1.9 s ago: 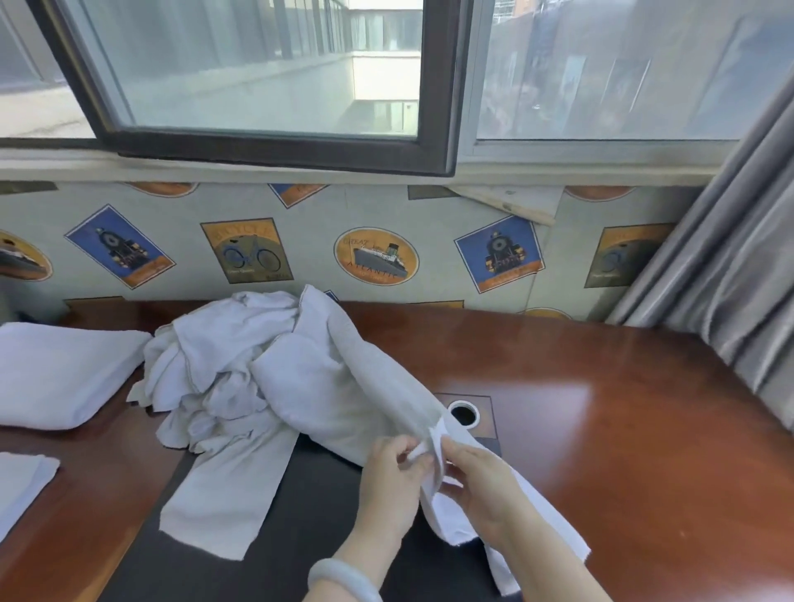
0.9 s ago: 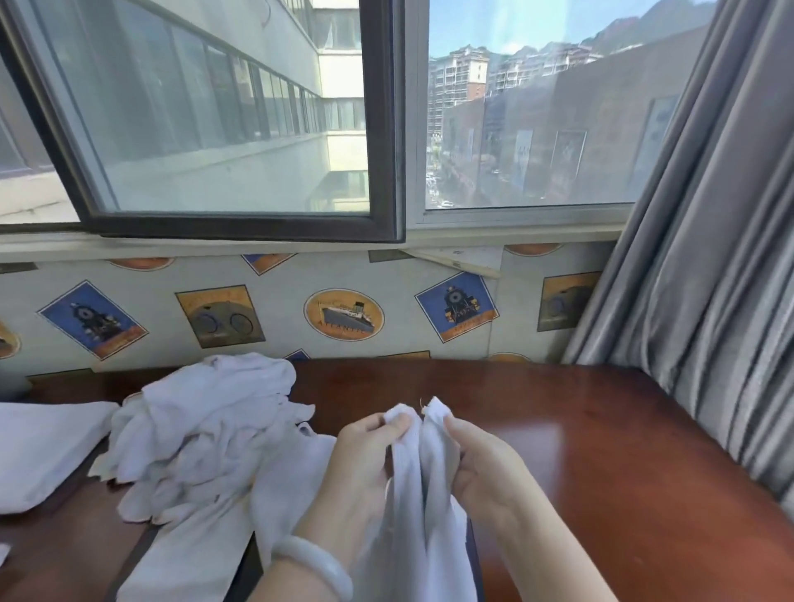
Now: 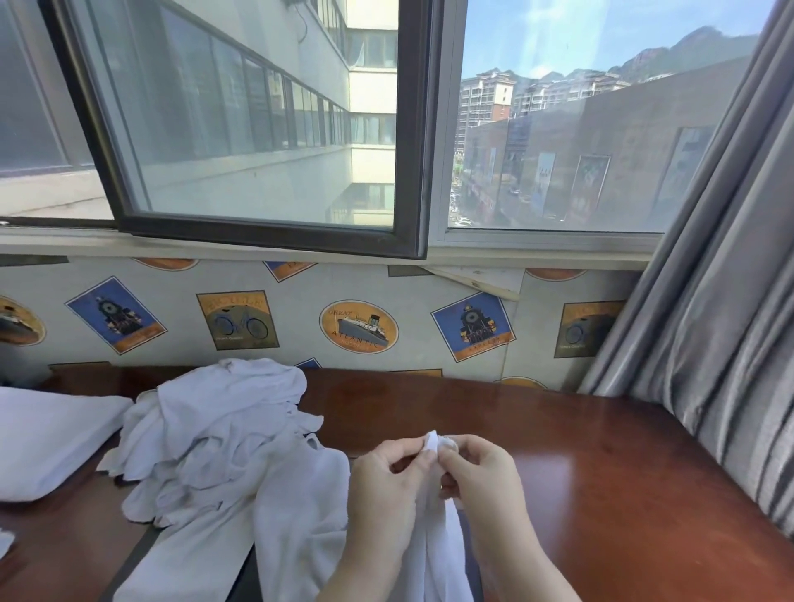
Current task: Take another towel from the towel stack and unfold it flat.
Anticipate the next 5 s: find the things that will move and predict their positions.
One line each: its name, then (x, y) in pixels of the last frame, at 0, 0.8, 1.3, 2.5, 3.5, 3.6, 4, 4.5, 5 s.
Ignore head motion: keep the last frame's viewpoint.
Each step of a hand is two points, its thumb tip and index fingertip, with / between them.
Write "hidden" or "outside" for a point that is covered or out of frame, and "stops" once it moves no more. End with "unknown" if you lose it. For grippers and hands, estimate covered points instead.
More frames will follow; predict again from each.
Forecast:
white towel: (432, 546) (452, 431) (486, 447) (464, 380) (515, 370) (515, 384) (492, 368) (526, 344) outside
left hand: (432, 451)/(435, 440) (403, 407)/(419, 401) (418, 417)/(412, 428) (379, 260)/(370, 275) (379, 212)/(390, 230) (392, 211)/(394, 234) (395, 173)/(394, 187) (380, 259)/(391, 245) outside
right hand: (440, 450)/(429, 449) (509, 276)/(508, 281) (589, 277)/(588, 281) (652, 284)/(661, 292) (736, 170)/(739, 172) (742, 185)/(744, 182) (650, 166)/(663, 168) outside outside

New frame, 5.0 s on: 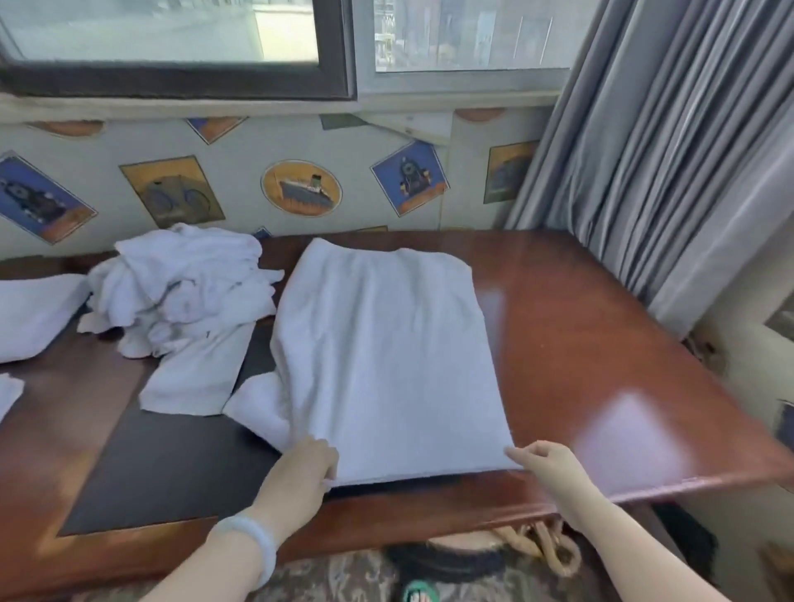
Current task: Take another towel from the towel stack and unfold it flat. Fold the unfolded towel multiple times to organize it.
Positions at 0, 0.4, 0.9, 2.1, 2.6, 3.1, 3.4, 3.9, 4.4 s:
white towel: (385, 366) (380, 396) (378, 393) (387, 385) (374, 380) (350, 394) (350, 398) (363, 398) (413, 399)
left hand: (321, 475)/(324, 482) (346, 530)/(351, 537) (345, 519)/(361, 482) (217, 478)/(206, 454) (200, 466)/(196, 457) (111, 582)/(143, 542) (122, 568)/(138, 533) (353, 470)/(343, 437) (429, 473)/(415, 442)
right hand: (507, 456)/(520, 471) (550, 491)/(563, 478) (508, 485)/(488, 472) (360, 449)/(338, 429) (333, 463)/(323, 438) (317, 485)/(312, 447) (316, 486)/(315, 446) (422, 435)/(430, 412) (499, 447)/(503, 422)

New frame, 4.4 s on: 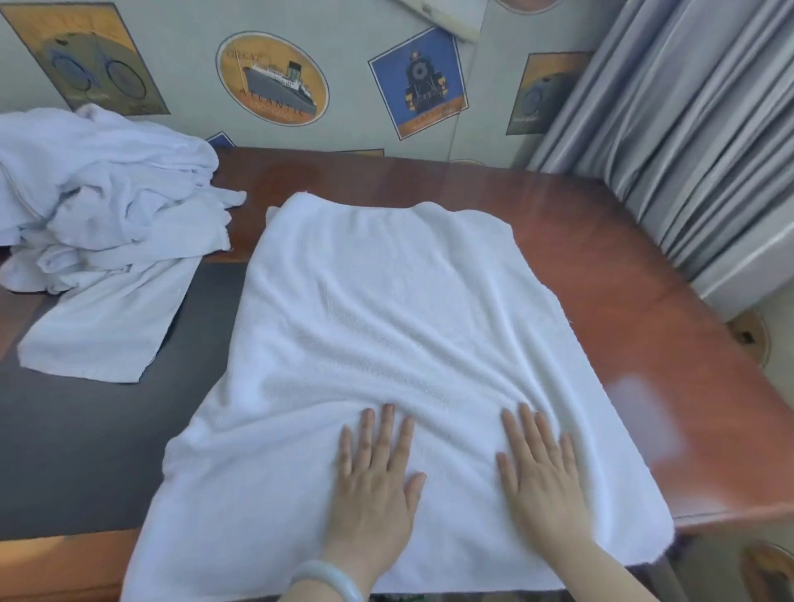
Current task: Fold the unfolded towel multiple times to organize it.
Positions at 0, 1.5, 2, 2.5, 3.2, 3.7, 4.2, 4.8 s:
white towel: (403, 379) (377, 331) (377, 331) (378, 321) (385, 258) (380, 254) (376, 250) (358, 251)
left hand: (417, 481)/(402, 435) (192, 329)/(191, 356) (203, 327)/(193, 331) (275, 364)/(271, 330) (251, 251)/(261, 243) (290, 222)/(296, 213) (282, 205)/(300, 195) (238, 158)/(244, 155)
right hand: (510, 451)/(514, 416) (328, 384)/(322, 347) (327, 382)/(320, 346) (313, 351)/(316, 328) (302, 325)/(313, 288) (316, 231)/(300, 221) (328, 220)/(321, 208) (324, 213)/(318, 199)

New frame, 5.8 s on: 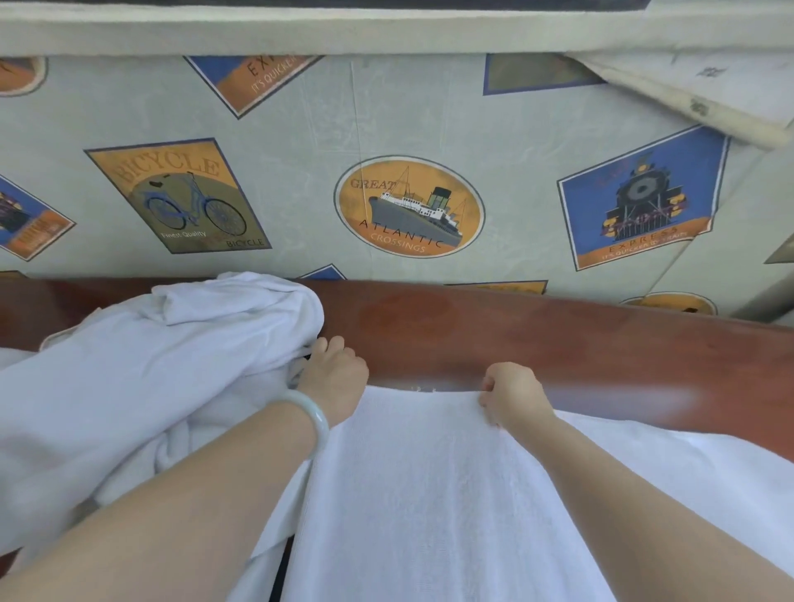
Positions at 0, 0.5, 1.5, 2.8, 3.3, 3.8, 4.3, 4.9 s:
white towel: (533, 552) (572, 556) (529, 542) (546, 593) (544, 573) (561, 556) (609, 570) (652, 566)
left hand: (332, 372)/(346, 376) (399, 456)/(386, 410) (667, 560)/(640, 498) (646, 545)/(646, 496) (649, 545)/(635, 496) (652, 569)/(628, 472) (644, 552)/(625, 536) (733, 475)/(725, 446)
right hand: (501, 400)/(488, 401) (434, 447)/(446, 412) outside (758, 551)/(780, 596) outside outside outside outside

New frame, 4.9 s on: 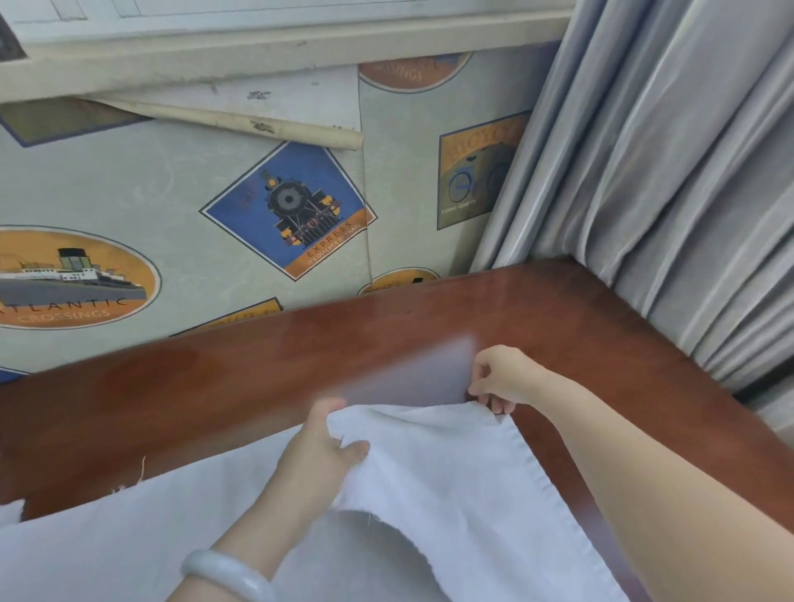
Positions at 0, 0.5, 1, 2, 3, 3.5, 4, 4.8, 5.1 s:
white towel: (323, 552) (402, 488) (399, 491) (403, 486) (403, 460) (362, 485) (348, 499) (323, 537) (320, 551)
left hand: (365, 438)/(357, 415) (415, 404)/(435, 397) (390, 403)/(417, 409) (405, 395)/(426, 401) (424, 380)/(395, 380) (392, 411)/(369, 423) (348, 405)/(312, 414) (257, 449)/(215, 455) (198, 481)/(143, 488)
right hand: (474, 391)/(484, 395) (473, 423)/(485, 419) (474, 414)/(484, 409) (479, 383)/(483, 383) (478, 359)/(483, 366) (480, 358)/(476, 361) (480, 347)/(480, 354) (352, 436)/(361, 402) (353, 432)/(363, 400)

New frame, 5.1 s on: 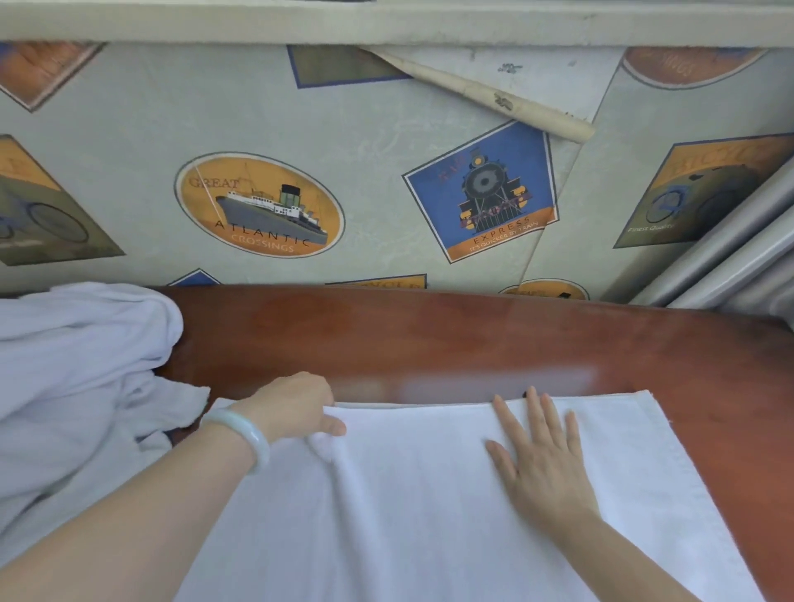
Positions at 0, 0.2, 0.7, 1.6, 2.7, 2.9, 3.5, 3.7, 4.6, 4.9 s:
white towel: (447, 540) (444, 536) (430, 536) outside outside outside outside outside outside outside
left hand: (346, 426)/(307, 416) (325, 408)/(297, 415) (300, 427)/(266, 427) (147, 583)/outside unknown
right hand: (496, 435)/(504, 405) (496, 438)/(504, 411) (363, 478)/(376, 437) (357, 483)/(367, 424) outside outside outside outside outside outside

